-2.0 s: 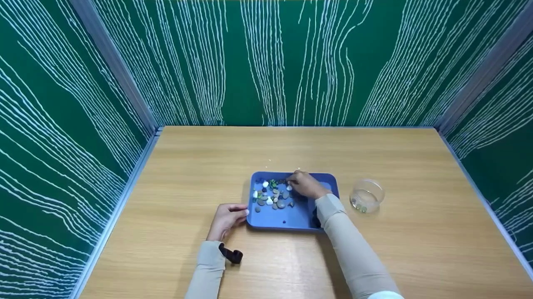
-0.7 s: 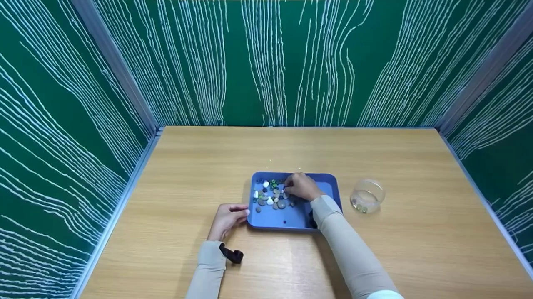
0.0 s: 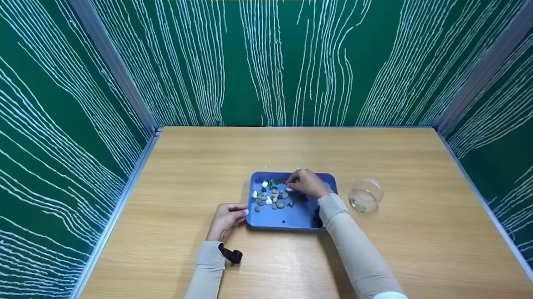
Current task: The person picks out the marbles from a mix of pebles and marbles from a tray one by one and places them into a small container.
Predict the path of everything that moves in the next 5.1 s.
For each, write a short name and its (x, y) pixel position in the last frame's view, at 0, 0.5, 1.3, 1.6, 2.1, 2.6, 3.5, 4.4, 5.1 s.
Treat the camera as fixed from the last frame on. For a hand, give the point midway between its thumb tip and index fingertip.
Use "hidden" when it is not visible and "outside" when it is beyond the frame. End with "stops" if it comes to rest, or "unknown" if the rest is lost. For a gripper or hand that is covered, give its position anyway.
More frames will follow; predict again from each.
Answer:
pale glass marble: (286, 184) (292, 183) (302, 181) (306, 180) (316, 177) (330, 176) (354, 178) (363, 183) (364, 186)
right hand: (298, 183) (303, 182) (313, 179) (318, 179) (326, 177) (341, 175) (365, 177) (374, 183) (376, 186)

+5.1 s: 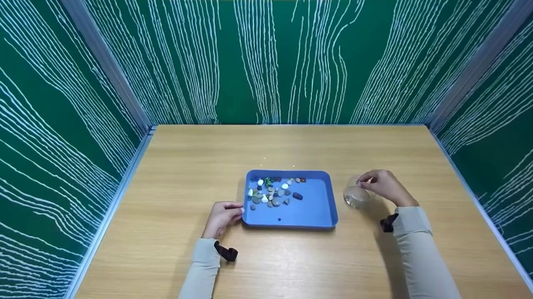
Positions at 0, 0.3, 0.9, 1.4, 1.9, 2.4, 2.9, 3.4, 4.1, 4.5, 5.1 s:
right hand: (370, 183) (370, 182) (363, 178) (349, 173) (333, 171) (312, 173) (299, 177) (289, 183) (285, 192) stops

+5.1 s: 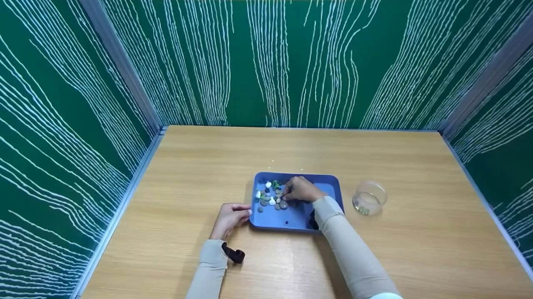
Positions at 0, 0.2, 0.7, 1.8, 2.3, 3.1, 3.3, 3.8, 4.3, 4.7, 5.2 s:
dark glass marble: (281, 198) (281, 197) (281, 197) (291, 194) (302, 190) (330, 186) (337, 186) (352, 187) (360, 189) (364, 188) (366, 188)
right hand: (295, 197) (293, 197) (291, 196) (300, 193) (313, 189) (341, 185) (347, 185) (363, 187) (372, 188) (377, 188) (377, 187)

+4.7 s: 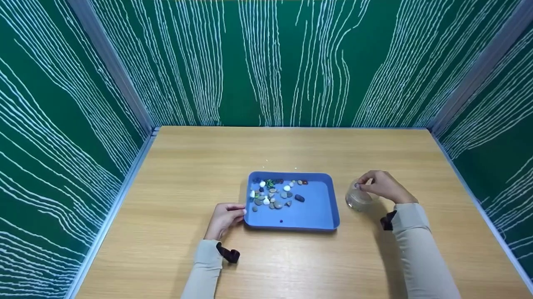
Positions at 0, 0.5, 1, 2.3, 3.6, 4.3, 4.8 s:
right hand: (369, 185) (370, 183) (369, 183) (351, 173) (307, 172) (294, 178) (292, 180)

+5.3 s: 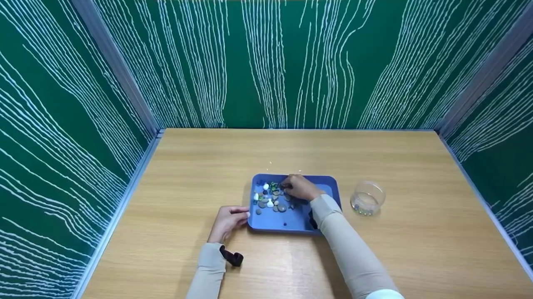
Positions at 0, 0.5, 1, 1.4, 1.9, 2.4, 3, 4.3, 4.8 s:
dark glass marble: (281, 184) (280, 187) (281, 190) (282, 190) (284, 189) (289, 185) (301, 180) (332, 177) (344, 177)
right hand: (293, 186) (291, 188) (291, 191) (292, 190) (295, 189) (299, 185) (312, 180) (342, 176) (354, 176)

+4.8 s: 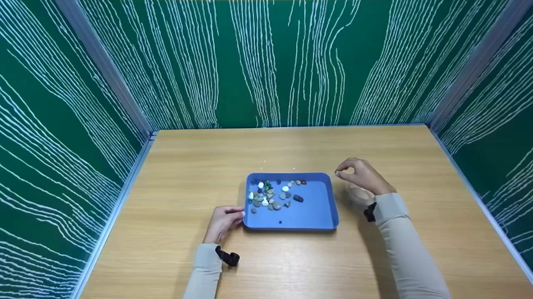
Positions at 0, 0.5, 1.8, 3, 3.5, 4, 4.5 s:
dark glass marble: (336, 173) (351, 175) hidden hidden hidden hidden hidden
right hand: (347, 172) (361, 174) (365, 173) (348, 168) (335, 167) (318, 168) (305, 171)

